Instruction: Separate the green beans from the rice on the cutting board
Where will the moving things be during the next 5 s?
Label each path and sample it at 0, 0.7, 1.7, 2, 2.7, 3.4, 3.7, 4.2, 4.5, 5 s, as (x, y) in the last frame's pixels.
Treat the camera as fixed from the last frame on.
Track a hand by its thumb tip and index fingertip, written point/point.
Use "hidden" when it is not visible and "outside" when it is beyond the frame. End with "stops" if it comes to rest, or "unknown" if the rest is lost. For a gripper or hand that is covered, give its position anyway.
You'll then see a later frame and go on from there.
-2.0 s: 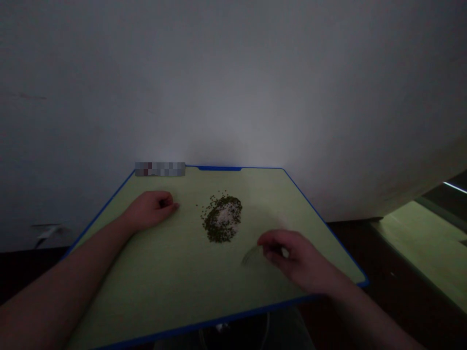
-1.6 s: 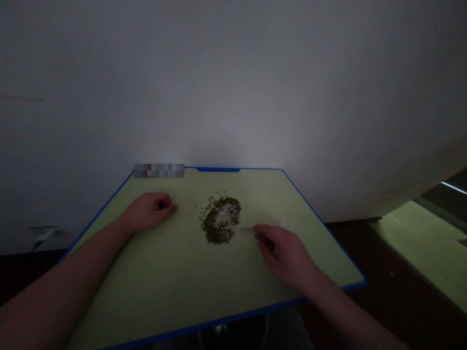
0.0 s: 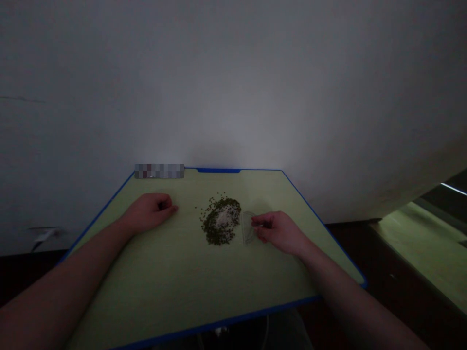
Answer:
clear plastic protractor: (248, 227) (252, 224) (251, 229) (254, 228) (248, 229) (256, 229) (256, 224) (273, 210) (263, 199) (271, 220)
right hand: (257, 229)/(248, 226) (260, 226)/(255, 222) (262, 229)/(253, 224) (262, 228)/(256, 224) (257, 230)/(249, 225) (265, 229)/(257, 225) (264, 225)/(257, 220) (279, 212)/(274, 207) (272, 197)/(265, 198) (283, 219)/(272, 220)

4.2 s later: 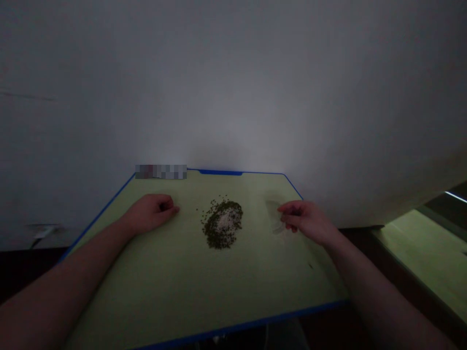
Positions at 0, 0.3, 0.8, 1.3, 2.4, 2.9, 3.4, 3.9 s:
clear plastic protractor: (277, 215) (266, 203) (274, 225) (271, 228) (250, 226) (252, 230) (248, 249) (244, 284)
right hand: (282, 217)/(277, 211) (275, 201)/(268, 202) (286, 224)/(275, 225) (281, 227)/(268, 228) (263, 233)/(254, 226) (266, 237)/(256, 231) (260, 248)/(250, 249) (258, 276)/(240, 274)

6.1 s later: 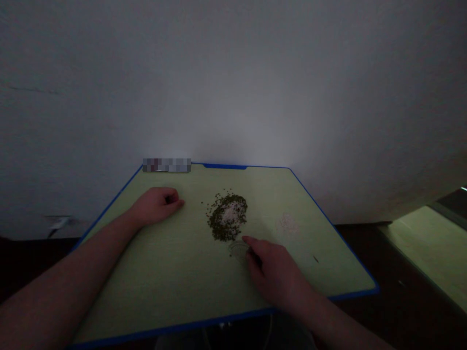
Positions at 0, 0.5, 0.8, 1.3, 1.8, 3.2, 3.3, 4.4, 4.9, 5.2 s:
clear plastic protractor: (239, 248) (263, 235) (246, 232) (262, 228) (278, 228) (265, 212) (273, 215) (252, 214) (258, 209) (254, 228)
right hand: (250, 256)/(240, 239) (271, 241)/(264, 226) (257, 244)/(247, 227) (270, 235)/(262, 221) (285, 233)/(280, 221) (273, 216)/(265, 207) (280, 219)/(272, 210) (260, 218)/(252, 220) (268, 211)/(259, 205) (267, 229)/(255, 224)

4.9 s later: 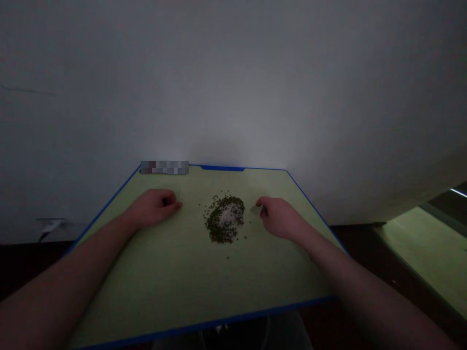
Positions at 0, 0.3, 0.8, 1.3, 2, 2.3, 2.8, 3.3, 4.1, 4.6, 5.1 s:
clear plastic protractor: (256, 210) (252, 229) (243, 237) (239, 237) (230, 263) (253, 254) (242, 301) (218, 294) (263, 273) (275, 208) (258, 189)
right hand: (266, 213)/(257, 206) (265, 230)/(252, 225) (257, 233)/(244, 231) (250, 235)/(236, 233) (242, 258)/(225, 258) (266, 255)/(251, 247) (263, 298)/(244, 300) (230, 288)/(208, 287) (278, 282)/(264, 262) (280, 216)/(285, 208) (262, 193)/(262, 185)

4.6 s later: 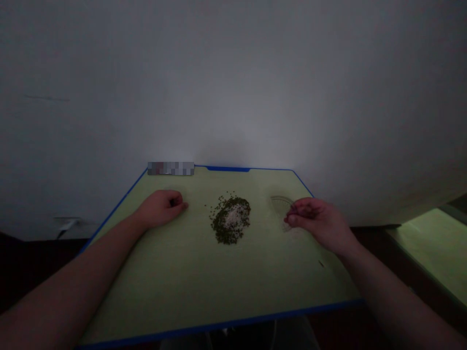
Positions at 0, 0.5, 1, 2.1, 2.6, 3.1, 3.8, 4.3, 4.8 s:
clear plastic protractor: (282, 210) (264, 190) (240, 180) (195, 215) (189, 242) (197, 266) (144, 312) (199, 288) (215, 280)
right hand: (288, 218)/(292, 210) (269, 194)/(268, 186) (241, 173)/(242, 174) (207, 212)/(198, 207) (197, 228)/(184, 230) (209, 247)/(193, 253) (145, 287)/(135, 312) (200, 264)/(189, 280) (217, 259)/(205, 269)

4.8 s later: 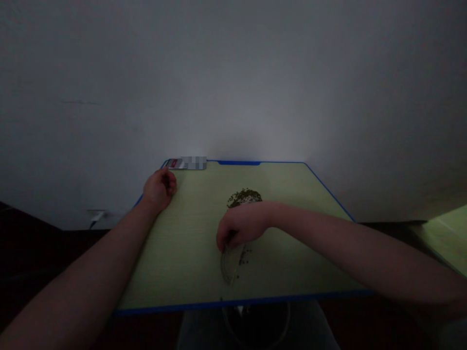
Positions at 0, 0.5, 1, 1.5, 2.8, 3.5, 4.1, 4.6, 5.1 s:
clear plastic protractor: (231, 263) (221, 251) (212, 250) (242, 221) (248, 266) (224, 285) (259, 278) (273, 286) (251, 282)
right hand: (232, 245)/(222, 253) (229, 237)/(218, 242) (221, 236)/(211, 241) (258, 221)/(246, 219) (262, 253)/(248, 253) (228, 265)/(217, 281) (273, 268)/(257, 265) (295, 278)/(277, 272) (266, 270)/(249, 266)

